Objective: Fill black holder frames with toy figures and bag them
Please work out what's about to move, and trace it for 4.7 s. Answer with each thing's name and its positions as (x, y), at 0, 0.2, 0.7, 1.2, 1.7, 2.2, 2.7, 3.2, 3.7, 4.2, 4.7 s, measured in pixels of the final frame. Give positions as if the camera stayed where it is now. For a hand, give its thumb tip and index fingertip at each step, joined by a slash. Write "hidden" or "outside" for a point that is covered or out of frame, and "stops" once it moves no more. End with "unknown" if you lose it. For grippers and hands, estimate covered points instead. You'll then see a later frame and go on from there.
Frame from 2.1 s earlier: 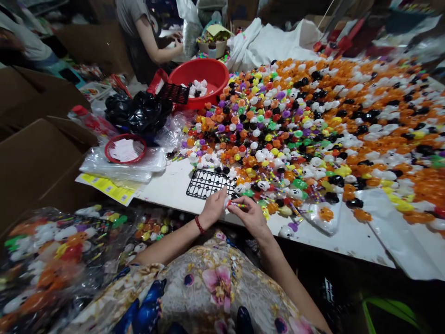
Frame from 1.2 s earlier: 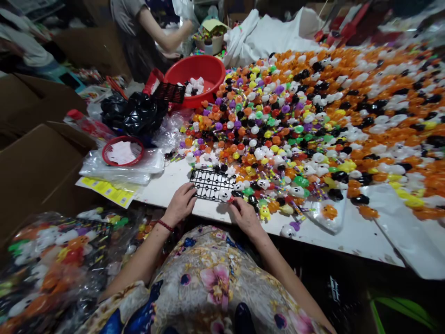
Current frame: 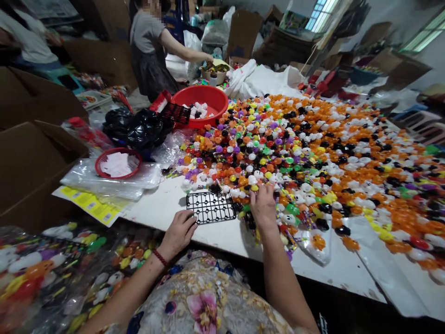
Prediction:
white toy with yellow base: hidden hidden (208, 193) (201, 198) (192, 194) (193, 194) (191, 196) (186, 196) stops
orange pumpkin toy: hidden hidden hidden hidden hidden hidden hidden hidden (256, 184) (228, 192) (193, 200)
left hand: (195, 223)/(198, 220) (194, 223)/(198, 219) (190, 213)/(189, 206) (186, 212)/(189, 207) (186, 213)/(190, 207) (188, 212)/(190, 208) (187, 213)/(190, 208) (186, 212)/(189, 208) (187, 211)/(188, 208) (189, 219)/(188, 210) (185, 215)/(186, 212)
right hand: (249, 191)/(249, 186) (254, 196)/(253, 197) (216, 205)/(213, 202) (191, 204)/(191, 204) (187, 201)/(186, 202) (188, 201)/(188, 202) (189, 202)/(187, 204) (189, 205)/(185, 202) (253, 197)/(246, 198) (218, 207)/(218, 206) (186, 209)/(184, 209)

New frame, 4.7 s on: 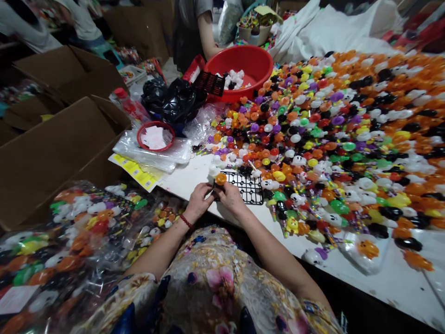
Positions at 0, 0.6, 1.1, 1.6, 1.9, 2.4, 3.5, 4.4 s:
orange pumpkin toy: (220, 180) (213, 180) (214, 179) (215, 179) (217, 179) (218, 179) (207, 182) hidden
white ghost toy: hidden (257, 175) (263, 181) (217, 193) (221, 191) (223, 192) (202, 198) hidden
black toy figure: hidden hidden hidden hidden hidden hidden (265, 193) (221, 198)
left hand: (212, 193)/(213, 191) (214, 195)/(212, 189) (214, 201)/(214, 187) (213, 200)/(216, 190) (213, 199)/(217, 191) (214, 200)/(217, 191) (214, 201)/(209, 190) (209, 204)/(218, 184)
right hand: (213, 188)/(212, 188) (246, 191)/(241, 184) (258, 191)/(254, 189) (216, 200)/(214, 197) (219, 198)/(217, 195) (218, 198)/(217, 199) (271, 213)/(267, 206) (217, 205)/(216, 204)

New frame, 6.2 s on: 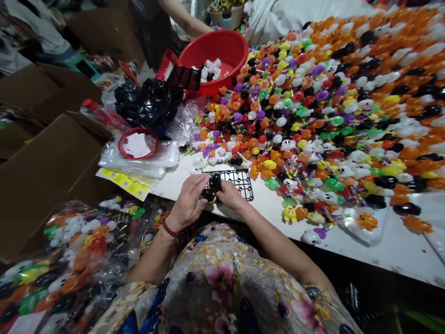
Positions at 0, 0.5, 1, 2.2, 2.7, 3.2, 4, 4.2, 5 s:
white toy with red base: hidden hidden hidden hidden (260, 172) (212, 173) stops
green toy figure: hidden hidden hidden hidden hidden hidden hidden (284, 190) (215, 161)
left hand: (206, 202)/(211, 177) (210, 200)/(213, 175) (216, 199)/(222, 178) (204, 199)/(210, 175) (201, 189)/(208, 168) (202, 192)/(209, 168) (203, 186)/(210, 166) (205, 183)/(214, 169) (204, 186)/(214, 168)
right hand: (213, 190)/(209, 190) (215, 190)/(209, 190) (215, 192)/(209, 190) (277, 192)/(270, 186) (253, 186)/(251, 184) (214, 184)/(210, 183) (281, 191)/(277, 191) (291, 196)/(287, 199) (215, 175)/(210, 171)

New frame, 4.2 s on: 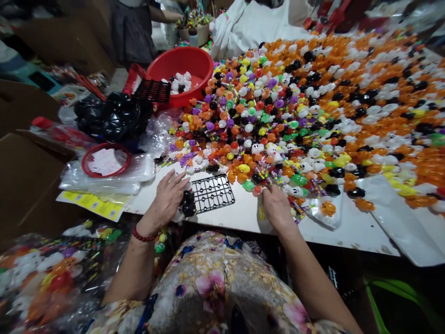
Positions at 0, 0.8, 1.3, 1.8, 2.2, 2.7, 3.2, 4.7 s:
orange pumpkin toy: (178, 199) (178, 199) (178, 199) (178, 199) (178, 199) (178, 192) (179, 190) hidden
white ghost toy: hidden hidden hidden (177, 218) (177, 218) (176, 209) (177, 208) hidden
green toy figure: (258, 190) (192, 170) (188, 174) (186, 175) (186, 175) (188, 169) stops
white ghost toy with purple base: (288, 230) (288, 230) (288, 230) (288, 230) (271, 222) (217, 194) (206, 201) (201, 198)
left hand: (181, 194)/(191, 178) (180, 197)/(190, 178) (179, 202)/(187, 176) (221, 235)/(229, 224) (219, 222)/(221, 208) (205, 222)/(208, 209) (205, 220)/(208, 208) (197, 205)/(200, 186)
right hand: (266, 194)/(263, 198) (194, 183)/(189, 180) (194, 187)/(187, 182) (304, 234)/(291, 219) (283, 228)/(275, 217) (207, 202)/(208, 201) (209, 206)/(205, 206) (200, 187)/(203, 188)

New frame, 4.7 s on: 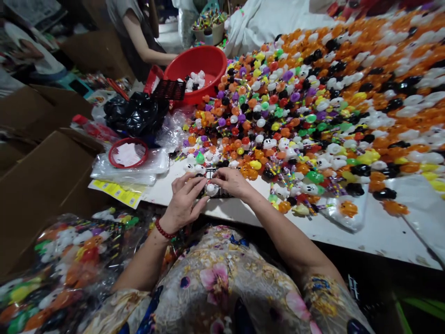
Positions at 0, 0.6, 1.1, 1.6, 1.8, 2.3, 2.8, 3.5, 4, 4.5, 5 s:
black plastic grid holder frame: (218, 183) (229, 180) (227, 183) (222, 180) (224, 178) (224, 175) (222, 174) (228, 178) (232, 183) (227, 183) (226, 178)
yellow toy with green base: (274, 209) (274, 209) (273, 209) (240, 172) (221, 171) (214, 173) (210, 182) (212, 181) (214, 179) (212, 185) (211, 182)
white toy figure: hidden hidden hidden hidden hidden hidden hidden hidden (339, 184) (272, 177) (228, 178)
left hand: (206, 195)/(210, 178) (210, 192)/(217, 175) (206, 194)/(217, 181) (205, 194)/(215, 186) (203, 195)/(215, 184) (203, 193)/(216, 183) (207, 193)/(213, 173) (213, 187)/(216, 183) (215, 186)/(218, 175) (216, 194)/(216, 186) (204, 193)/(213, 179)
right hand: (210, 180)/(212, 181) (209, 177)/(203, 175) (277, 197)/(268, 195) (234, 185)/(233, 185) (213, 183)/(214, 182) (209, 185)/(208, 182) (212, 189)/(208, 186) (211, 189)/(208, 188) (330, 198)/(319, 191) (260, 187)/(260, 184) (221, 185)/(220, 184)

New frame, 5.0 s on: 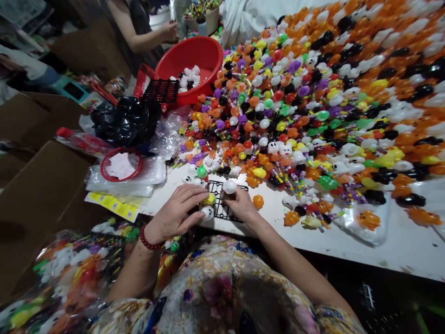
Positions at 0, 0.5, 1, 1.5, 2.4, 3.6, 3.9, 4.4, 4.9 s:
black toy figure: hidden hidden hidden hidden hidden (309, 215) (307, 215) (264, 194) (219, 179)
left hand: (202, 211)/(212, 195) (195, 195)/(206, 183) (206, 201)/(212, 176) (209, 203)/(220, 188) (210, 201)/(217, 189) (211, 200)/(220, 182) (211, 201)/(220, 182) (206, 194)/(214, 177) (208, 194)/(215, 185)
right hand: (222, 195)/(221, 193) (230, 184)/(226, 182) (208, 192)/(201, 186) (243, 199)/(238, 196) unknown

